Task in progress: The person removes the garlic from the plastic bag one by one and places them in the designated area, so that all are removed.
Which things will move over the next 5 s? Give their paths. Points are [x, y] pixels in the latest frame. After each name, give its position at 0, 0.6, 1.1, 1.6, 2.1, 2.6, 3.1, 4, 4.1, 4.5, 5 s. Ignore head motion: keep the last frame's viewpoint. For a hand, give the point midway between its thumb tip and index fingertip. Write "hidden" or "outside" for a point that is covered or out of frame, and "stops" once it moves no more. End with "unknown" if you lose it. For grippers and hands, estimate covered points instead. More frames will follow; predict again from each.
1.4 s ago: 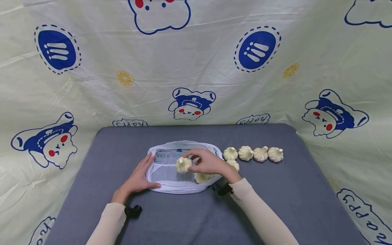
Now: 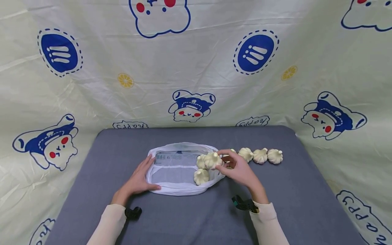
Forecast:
white garlic bulb: [213, 161] [238, 158] [247, 164] [249, 168] [248, 169] stops
right hand: [222, 159] [247, 157] [255, 164] [257, 168] [256, 168] [255, 168] [255, 167] [255, 166] [255, 166] [256, 163] [243, 157]

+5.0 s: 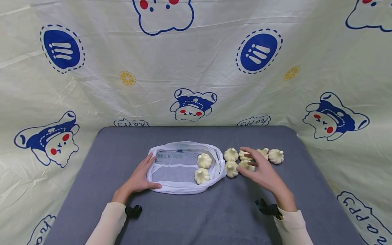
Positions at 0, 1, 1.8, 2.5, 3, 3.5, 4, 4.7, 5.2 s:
white garlic bulb: [202, 176] [202, 176] [195, 177] [191, 176] [190, 177] [190, 176] [190, 172] [202, 165] [216, 160]
right hand: [244, 157] [210, 167] [201, 171] [196, 173] [197, 175] [197, 174] [198, 169] [212, 163] [227, 159]

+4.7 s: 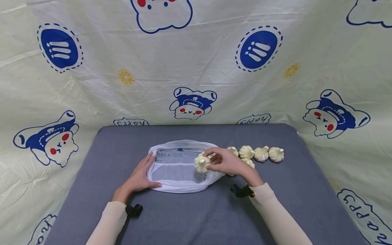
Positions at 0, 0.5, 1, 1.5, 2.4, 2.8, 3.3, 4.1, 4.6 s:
white garlic bulb: [202, 163] [216, 159] [225, 156] [233, 153] [258, 156] [264, 159] [264, 164] [264, 167] [263, 167]
right hand: [212, 161] [227, 158] [235, 156] [244, 153] [268, 157] [274, 159] [274, 163] stops

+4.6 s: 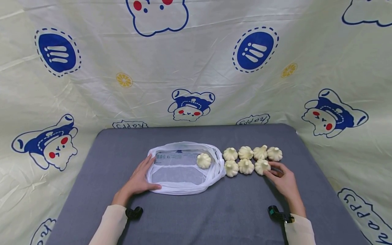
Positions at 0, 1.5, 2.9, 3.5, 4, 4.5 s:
white garlic bulb: [203, 161] [203, 161] [203, 161] [203, 161] [197, 161] [188, 162]
right hand: [271, 165] [275, 162] [221, 152] [208, 156] [200, 160] [192, 159]

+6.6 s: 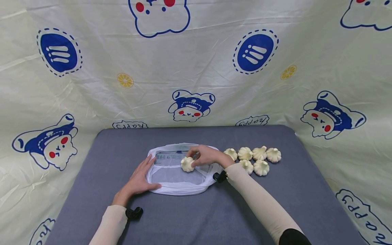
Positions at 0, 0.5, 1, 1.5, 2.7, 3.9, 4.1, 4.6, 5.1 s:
white garlic bulb: [188, 164] [188, 164] [188, 161] [189, 160] [210, 162] [251, 157] [258, 157] [273, 158] [280, 159]
right hand: [196, 161] [197, 161] [198, 158] [200, 158] [223, 164] [263, 161] [269, 161] [282, 163] [289, 163]

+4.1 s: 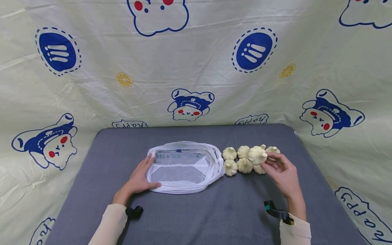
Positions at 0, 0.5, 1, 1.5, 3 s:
white garlic bulb: [257, 155] [272, 156] [279, 158] [280, 161] hidden
right hand: [268, 160] [281, 161] [288, 161] [288, 164] unknown

